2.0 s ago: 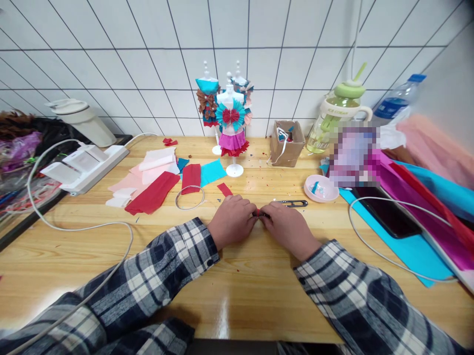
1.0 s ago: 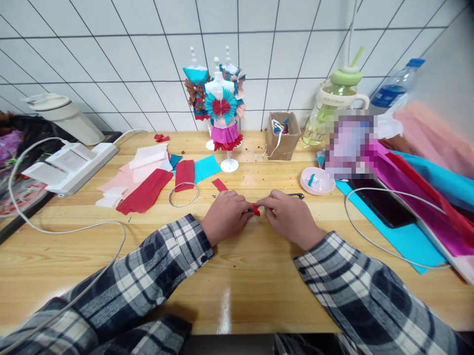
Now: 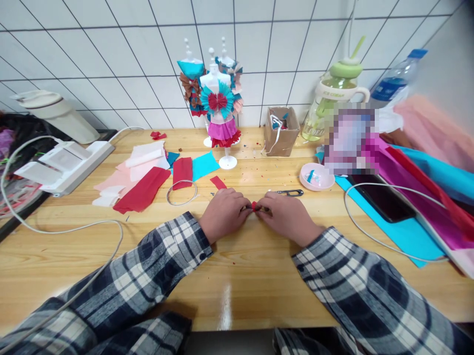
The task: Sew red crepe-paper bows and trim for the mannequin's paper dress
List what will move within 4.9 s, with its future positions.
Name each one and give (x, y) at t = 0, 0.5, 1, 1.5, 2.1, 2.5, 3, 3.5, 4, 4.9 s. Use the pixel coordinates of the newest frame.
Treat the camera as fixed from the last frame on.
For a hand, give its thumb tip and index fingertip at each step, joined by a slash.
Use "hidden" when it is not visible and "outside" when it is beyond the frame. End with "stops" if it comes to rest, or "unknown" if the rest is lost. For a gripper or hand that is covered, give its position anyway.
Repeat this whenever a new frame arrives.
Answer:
small pleated red crepe-paper piece: (255, 206) (255, 206) (254, 209) (254, 208) (255, 209) (255, 209) (255, 210) (253, 210) (254, 210) (244, 205)
left hand: (251, 210)/(248, 210) (251, 211)/(247, 211) (251, 212)/(246, 211) (252, 212)/(249, 213) (252, 212)/(250, 212) (252, 211)/(251, 211) (252, 211)/(249, 212) (253, 215)/(252, 210) (251, 212)/(249, 213) (240, 207)/(238, 210)
right hand: (260, 211)/(257, 210) (257, 211)/(259, 212) (258, 211)/(259, 213) (259, 210)/(258, 212) (259, 210)/(256, 211) (259, 210)/(256, 213) (259, 210)/(258, 212) (259, 209)/(259, 212) (259, 210)/(257, 213) (276, 191)/(261, 185)

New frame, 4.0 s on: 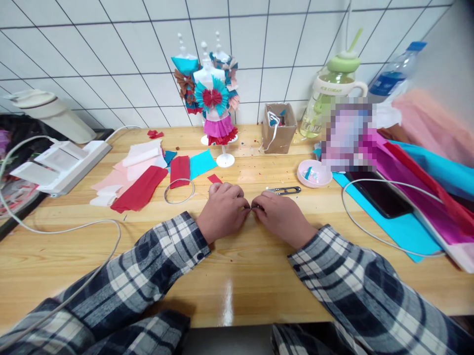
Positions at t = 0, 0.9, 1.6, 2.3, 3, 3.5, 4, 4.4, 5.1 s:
small pleated red crepe-paper piece: (251, 208) (242, 203) (244, 204) (250, 215) (240, 195) (244, 197) (246, 197) (248, 200) (249, 200)
left hand: (249, 209)/(247, 211) (237, 204)/(235, 208) (240, 205)/(238, 208) (246, 217)/(247, 217) (237, 197)/(237, 202) (242, 200)/(239, 204) (244, 200)/(241, 205) stops
right hand: (256, 207)/(255, 211) (273, 189)/(258, 183) (270, 191)/(256, 190) (266, 190)/(261, 193) (252, 197)/(251, 190) (242, 202)/(246, 210) (245, 202)/(249, 209) (246, 204)/(251, 210) (247, 205)/(252, 210)

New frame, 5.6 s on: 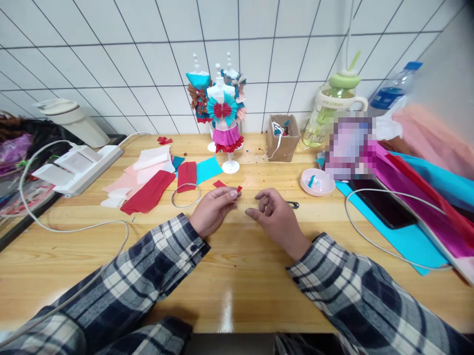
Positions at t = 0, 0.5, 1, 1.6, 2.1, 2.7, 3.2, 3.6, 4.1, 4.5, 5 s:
small pleated red crepe-paper piece: (239, 189) (248, 211) (243, 197) (249, 210) (248, 214) (245, 200) (251, 206) (249, 209) (251, 215) (249, 217) (253, 210)
left hand: (239, 195)/(239, 197) (242, 215)/(244, 214) (244, 201)/(243, 205) (245, 209)/(245, 210) (244, 219)/(246, 222) (246, 203)/(245, 207) (249, 210)/(248, 212) (250, 212)/(247, 215) (249, 210)/(246, 202) (248, 213)/(253, 212) (244, 202)/(244, 202)
right hand: (247, 211)/(256, 200) (250, 220)/(270, 178) (265, 204)/(263, 195) (253, 206)/(260, 204) (254, 224)/(275, 181) (256, 210)/(257, 186) (253, 206)/(258, 182) (251, 206)/(258, 186) (252, 205)/(264, 184) (249, 208)/(261, 187) (254, 202)/(267, 181)

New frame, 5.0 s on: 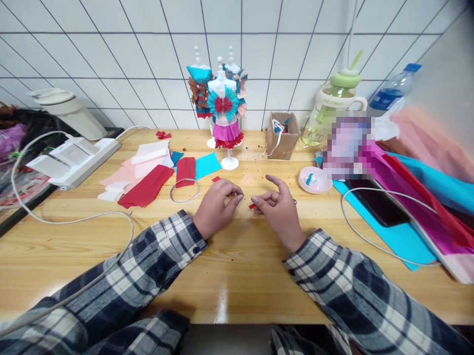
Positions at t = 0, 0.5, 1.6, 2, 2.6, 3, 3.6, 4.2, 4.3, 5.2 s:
left hand: (243, 198)/(243, 198) (242, 203)/(248, 201) (245, 202)/(243, 208) (249, 206)/(249, 211) (248, 207)/(249, 202) (249, 210)/(248, 205) (249, 206)/(248, 214) (265, 224)/(257, 217) (265, 224)/(256, 217) (260, 217)/(257, 213)
right hand: (253, 198)/(266, 178) (247, 211)/(279, 167) (264, 194)/(262, 192) (251, 210)/(245, 210) (252, 206)/(246, 202) (252, 205)/(248, 204) (252, 206)/(249, 208) (273, 200)/(268, 195) (273, 202)/(267, 194) (277, 196)/(274, 191)

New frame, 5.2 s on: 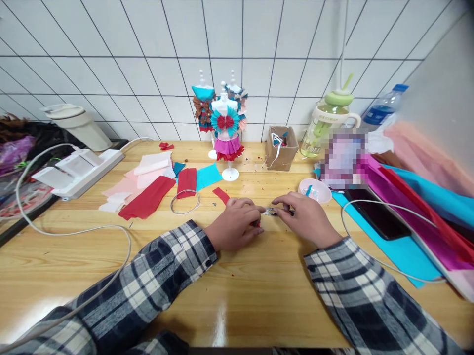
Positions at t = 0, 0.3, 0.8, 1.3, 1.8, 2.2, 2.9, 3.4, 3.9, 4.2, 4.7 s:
small pleated red crepe-paper piece: (258, 227) (256, 224) (255, 222) (255, 223) (256, 223) (257, 222) (254, 222) (254, 222) (249, 212) stops
left hand: (261, 229)/(258, 226) (253, 231)/(252, 223) (252, 222)/(251, 222) (253, 226)/(251, 225) (254, 226)/(250, 226) (252, 224)/(250, 225) (255, 228)/(254, 223) (251, 223)/(252, 224) (246, 213)/(244, 214) stops
right hand: (278, 208)/(275, 203) (265, 222)/(263, 217) (259, 223)/(259, 224) (261, 224)/(259, 225) (260, 223)/(258, 224) (260, 223)/(257, 222) (260, 223)/(261, 225) (259, 224)/(260, 224) (283, 200)/(282, 202) (274, 214)/(274, 211) (272, 210)/(270, 211)

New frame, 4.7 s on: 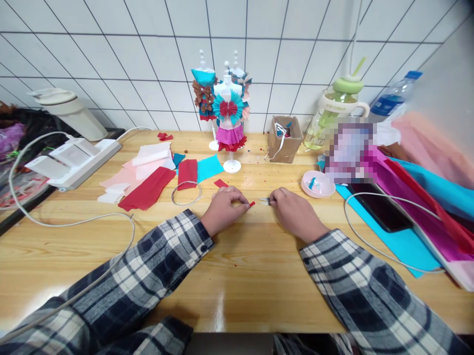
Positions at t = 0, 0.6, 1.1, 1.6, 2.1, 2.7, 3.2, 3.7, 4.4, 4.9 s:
small pleated red crepe-paper piece: (253, 203) (256, 199) (258, 200) (257, 201) (256, 198) (259, 214) (257, 225) (256, 216) (259, 205) (258, 211)
left hand: (249, 205)/(247, 207) (252, 201)/(250, 204) (253, 203)/(251, 206) (258, 205)/(253, 207) (254, 199)/(254, 201) (256, 213)/(258, 215) (257, 228)/(256, 231) (255, 216)/(254, 217) (259, 206)/(256, 211) (259, 208)/(256, 218)
right hand: (275, 202)/(272, 203) (259, 201)/(256, 204) (257, 203)/(256, 207) (257, 202)/(260, 210) (259, 202)/(260, 208) (259, 215)/(257, 216) (262, 222)/(255, 227) (259, 217)/(260, 219) (259, 210)/(259, 210) (260, 210)/(257, 207)

